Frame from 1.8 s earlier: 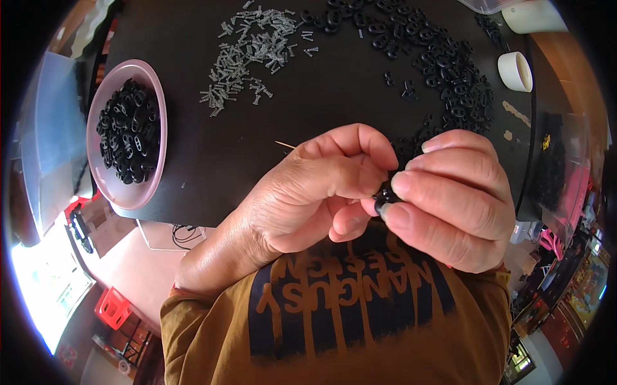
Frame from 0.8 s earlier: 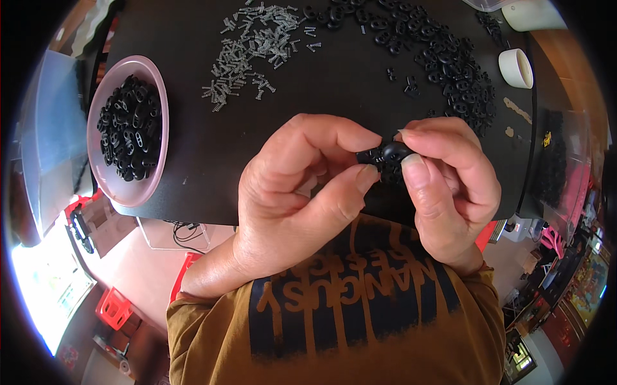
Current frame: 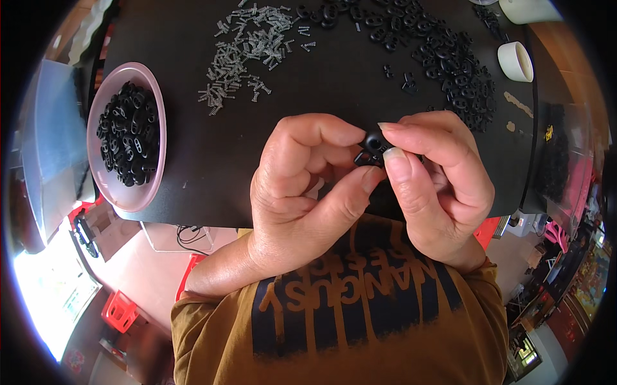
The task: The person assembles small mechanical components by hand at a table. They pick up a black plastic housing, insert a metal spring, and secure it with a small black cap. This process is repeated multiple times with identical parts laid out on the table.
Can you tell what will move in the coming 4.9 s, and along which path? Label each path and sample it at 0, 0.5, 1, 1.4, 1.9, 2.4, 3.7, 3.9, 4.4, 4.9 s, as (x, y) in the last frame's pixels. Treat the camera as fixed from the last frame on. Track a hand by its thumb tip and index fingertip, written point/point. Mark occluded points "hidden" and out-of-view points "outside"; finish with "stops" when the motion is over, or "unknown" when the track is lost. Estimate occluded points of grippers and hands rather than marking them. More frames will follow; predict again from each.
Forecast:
black oval plastic housing: (376, 142) (375, 141) (373, 147) (373, 149) (377, 146) (369, 145) (372, 167) (377, 166) (376, 167) (369, 169)
left hand: (367, 183)/(351, 132) (366, 178)/(353, 126) (368, 180)/(352, 119) (374, 185)/(356, 119) (350, 178)/(350, 118) (349, 170)/(344, 126) (360, 193)/(346, 153) (365, 188)/(350, 152) (366, 192)/(349, 155) (358, 184)/(346, 159)
right hand: (398, 157)/(388, 129) (402, 150)/(382, 126) (400, 155)/(383, 132) (395, 165)/(384, 133) (389, 159)/(382, 127) (379, 170)/(371, 126) (375, 190)/(366, 146) (382, 186)/(375, 144) (378, 190)/(375, 145) (369, 185)/(362, 147)

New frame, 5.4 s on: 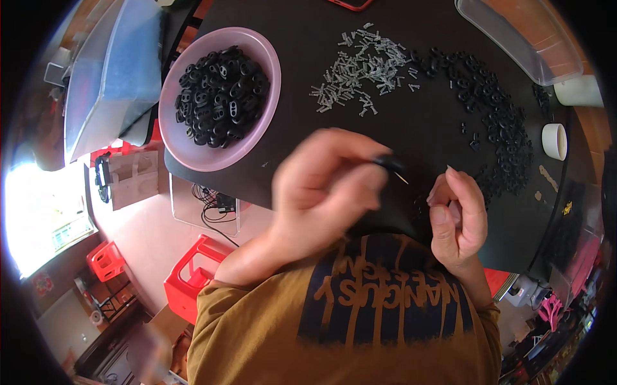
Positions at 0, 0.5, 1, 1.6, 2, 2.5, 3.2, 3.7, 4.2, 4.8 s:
small black plastic cap: hidden hidden hidden hidden (414, 193) (426, 194) (427, 197) (426, 198) (424, 194) (422, 189)
small metal spring: (451, 85) (451, 85) (451, 85) (451, 85) (451, 85) (451, 85) hidden hidden (455, 86) (443, 101)
left hand: (371, 175)/(377, 150) (295, 118)/(297, 96) (458, 131)/(466, 123) (428, 159)/(449, 147) (402, 195)/(421, 186) (412, 192)/(432, 182) (413, 198)/(430, 187) (414, 198)/(430, 187) unknown
right hand: (432, 204)/(443, 176) (434, 226)/(440, 214) (437, 240)/(451, 222) (504, 182)/(513, 173) (496, 143)/(502, 142) (463, 123)/(470, 116) (454, 86)/(460, 82) (466, 83)/(469, 86) (467, 89)/(471, 93) (454, 111)/(455, 111)

